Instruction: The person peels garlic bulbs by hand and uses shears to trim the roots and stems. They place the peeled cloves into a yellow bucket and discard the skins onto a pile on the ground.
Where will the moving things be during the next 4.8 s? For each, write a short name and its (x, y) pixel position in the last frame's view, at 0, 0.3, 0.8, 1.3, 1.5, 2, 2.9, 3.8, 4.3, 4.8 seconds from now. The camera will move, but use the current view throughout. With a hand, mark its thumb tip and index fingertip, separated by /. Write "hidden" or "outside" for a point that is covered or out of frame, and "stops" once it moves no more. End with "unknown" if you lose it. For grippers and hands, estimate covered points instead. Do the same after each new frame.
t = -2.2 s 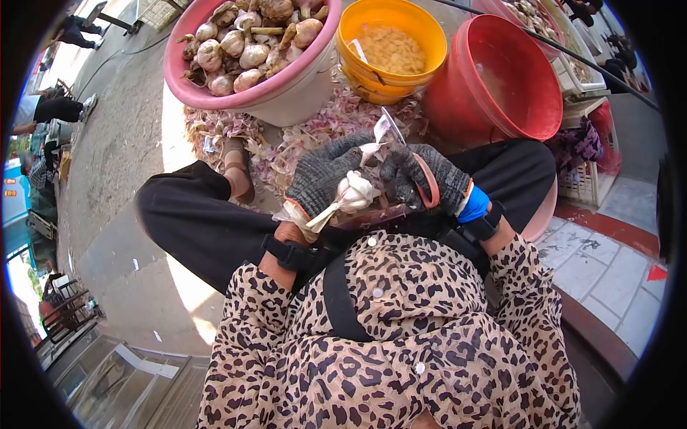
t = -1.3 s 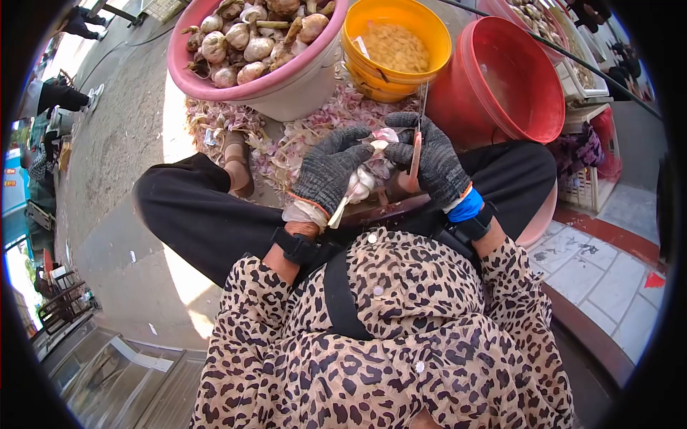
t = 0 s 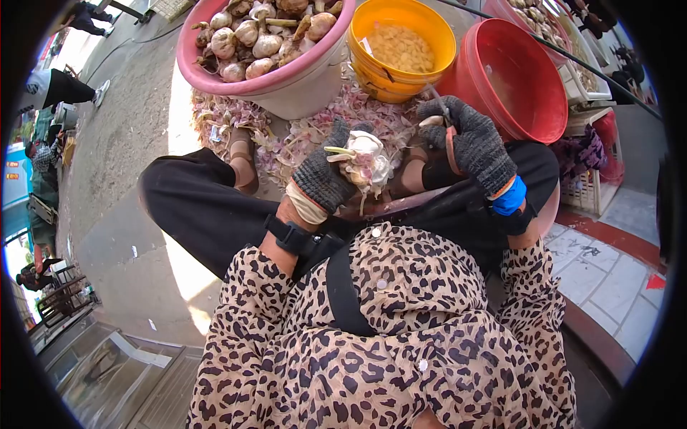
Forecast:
pink-handled shears: (449, 125) (482, 114) (384, 157) (379, 153) (379, 147) (393, 133) (394, 130) (385, 143) (511, 127) (573, 188)
garlic bulb with stem: (365, 161) (364, 152) (356, 148) (348, 143) (343, 141) (346, 143) (354, 148) (349, 146) (358, 154) (365, 150)
garlic stalk with root base: hidden hidden hidden hidden hidden (355, 153) (367, 164) (369, 140) (477, 131) hidden
left hand: (366, 177)/(365, 142) (370, 159)/(377, 142) (365, 160)/(371, 136) (360, 142)/(366, 124) (349, 133)/(358, 124) (351, 139)/(351, 125) (358, 149)/(354, 133) (353, 158)/(348, 137) (368, 165)/(372, 148) (368, 171)/(377, 149)
right hand: (441, 123)/(434, 106) (470, 117)/(470, 102) (381, 162)/(376, 141) (361, 157)/(368, 145) (358, 152)/(363, 139) (366, 155)/(358, 130) (375, 161)/(363, 132) (362, 154)/(364, 143) (479, 143)/(477, 117) (563, 169)/(567, 159)

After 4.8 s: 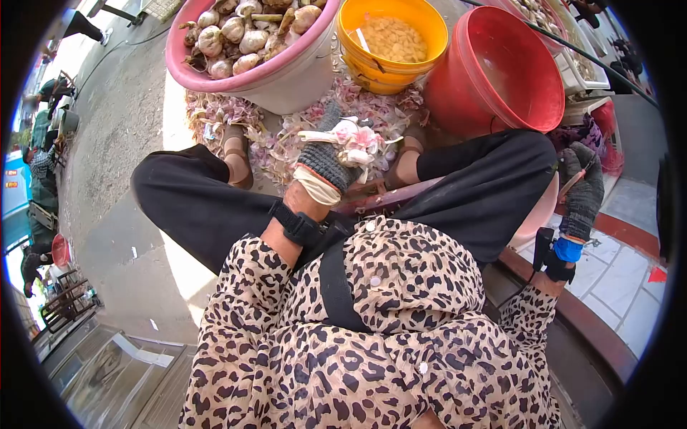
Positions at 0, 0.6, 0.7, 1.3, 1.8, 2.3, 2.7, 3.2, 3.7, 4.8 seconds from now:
pink-handled shears: (571, 177) (413, 126) (416, 125) (417, 129) (429, 124) (417, 156) (415, 171) (407, 149) (433, 134) (420, 147)
garlic bulb with stem: (353, 142) (347, 147) (349, 160) (363, 176) (375, 170) (373, 168) (374, 173) (372, 168) (367, 171) (364, 177)
left hand: (357, 162)/(365, 140) (354, 153)/(357, 135) (358, 160)/(364, 137) (382, 144)/(388, 128) (386, 143)/(384, 126) (379, 142)/(376, 123) (384, 146)/(379, 130) (384, 148)/(391, 127) (375, 146)/(383, 132) (377, 162)/(382, 145)
right hand: (561, 157)/(564, 147) (380, 135)/(373, 125) (384, 136)/(378, 122) (389, 133)/(380, 112) (395, 130)/(390, 112) (399, 162)/(393, 141) (399, 194)/(401, 179) (415, 160)/(411, 146) (412, 146)/(398, 157) (391, 155)/(392, 156)

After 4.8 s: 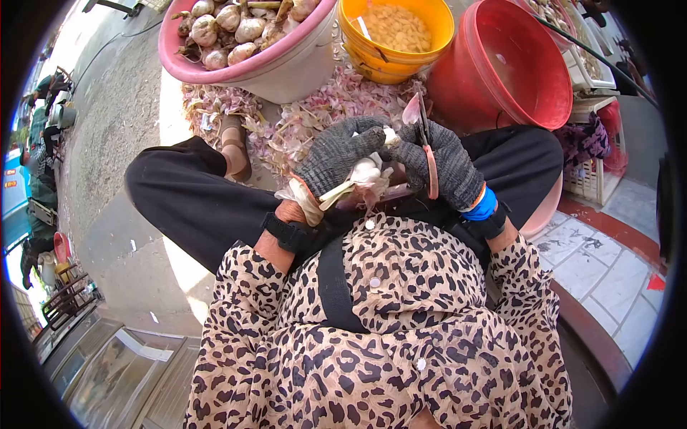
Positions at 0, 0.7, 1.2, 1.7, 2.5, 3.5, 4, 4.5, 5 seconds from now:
pink-handled shears: (426, 144) (430, 127) (387, 132) (410, 132) (407, 132) (423, 114) (527, 70) (392, 151) (379, 141)
garlic bulb with stem: (366, 175) (356, 164) (360, 162) (365, 172) (357, 167) (359, 168) (360, 152) (352, 138) (345, 127)
garlic clove: (390, 136) (361, 130) (367, 131) (390, 130) (372, 125) (373, 126) (515, 64) hidden hidden
left hand: (380, 159)/(386, 140) (332, 146)/(342, 139) (331, 154)/(342, 142) (366, 157)/(370, 139) (330, 159)/(350, 151) (324, 163)/(350, 160) (345, 159)/(360, 144) (357, 166)/(364, 138) (360, 139)/(350, 112)
right hand: (395, 152)/(397, 152) (411, 144)/(404, 132) (391, 140)/(392, 129) (383, 153)/(381, 140) (416, 138)/(402, 115) (398, 125)/(388, 107) (510, 72)/(508, 61) (394, 155)/(381, 132) (356, 141)/(362, 123)

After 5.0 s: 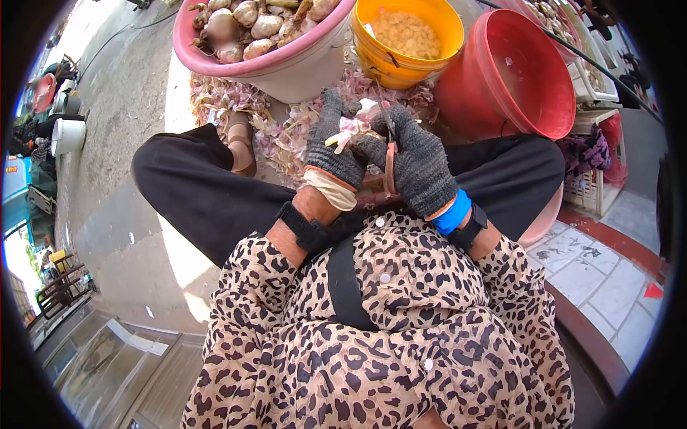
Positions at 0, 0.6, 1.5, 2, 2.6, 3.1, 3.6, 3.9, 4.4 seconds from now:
pink-handled shears: (392, 142) (409, 125) (450, 127) (414, 142) (588, 204) (397, 148) (392, 132) (390, 134) (428, 111)
garlic bulb with stem: (360, 127) (357, 131) (377, 136) (369, 147) (390, 134) (369, 126) (367, 114) (370, 119) (374, 133)
small yellowish garlic piece: hidden (374, 132) (417, 135) (401, 131) hidden hidden hidden hidden hidden
left hand: (374, 139)/(365, 113) (366, 141)/(366, 118) (384, 150)/(390, 124) (367, 138)/(368, 109) (388, 147)/(389, 120) (390, 153)/(390, 124) (385, 134)/(379, 113) (380, 143)/(384, 129) (385, 140)/(389, 116)
right hand: (369, 140)/(376, 124) (390, 132)/(372, 126) (426, 146)/(408, 125) (386, 144)/(388, 133) (594, 194)/(601, 191) (410, 150)/(399, 125) (377, 141)/(387, 112) (390, 139)/(383, 112) (399, 121)/(391, 120)

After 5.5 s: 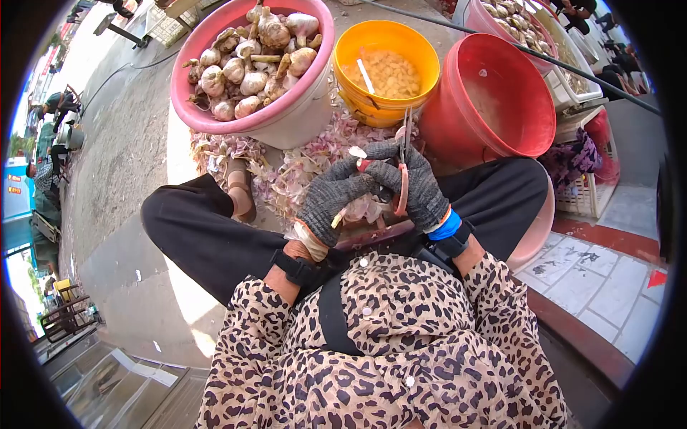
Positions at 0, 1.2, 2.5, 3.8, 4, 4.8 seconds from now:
pink-handled shears: (404, 163) (407, 199) (416, 179) (383, 194) (398, 186) (405, 171)
garlic bulb with stem: (370, 195) (370, 209) (351, 211) (346, 215) (349, 217) (368, 222)
garlic clove: (363, 163) (374, 172) (358, 178) (356, 175) (359, 176) (369, 185)
left hand: (370, 179)/(375, 161) (369, 190)/(376, 174) (351, 186)/(359, 175) (357, 221)/(354, 186) (355, 214)/(357, 186) (381, 197)/(373, 181)
right hand: (372, 168)/(368, 156) (395, 240)/(379, 213) (388, 187)/(379, 191) (391, 201)/(386, 186) (386, 208)/(378, 195) (393, 171)/(388, 150)

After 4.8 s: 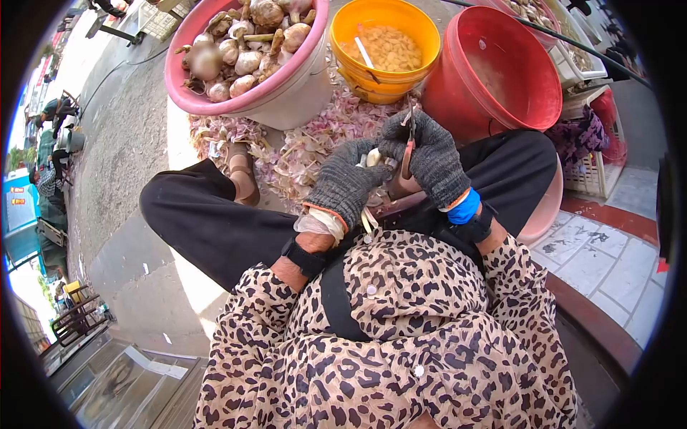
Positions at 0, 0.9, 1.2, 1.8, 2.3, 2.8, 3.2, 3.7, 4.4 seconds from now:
pink-handled shears: (410, 142) (405, 143) (411, 146) (410, 153) (498, 95) (357, 184) (432, 142) (378, 170) (365, 118)
garlic bulb with stem: (374, 197) (374, 196) (368, 201) (365, 205) (359, 181) (352, 156) (402, 114) (365, 124) (346, 140)
garlic clove: (372, 158) (369, 151) (374, 162) (374, 157) (483, 86) hidden hidden hidden hidden
left hand: (386, 170)/(377, 154) (383, 162)/(370, 149) (381, 173)/(379, 158) (374, 174)/(379, 161) (369, 182)/(372, 145) (350, 162)/(358, 143) (321, 145)/(331, 140) (362, 144)/(371, 124) (346, 135)/(352, 120)
right hand: (398, 142)/(391, 120) (406, 141)/(396, 122) (395, 150)/(392, 143) (409, 151)/(392, 124) (479, 99)/(478, 75) (372, 180)/(353, 164) (409, 140)/(405, 123) (380, 174)/(359, 153) (358, 132)/(358, 117)

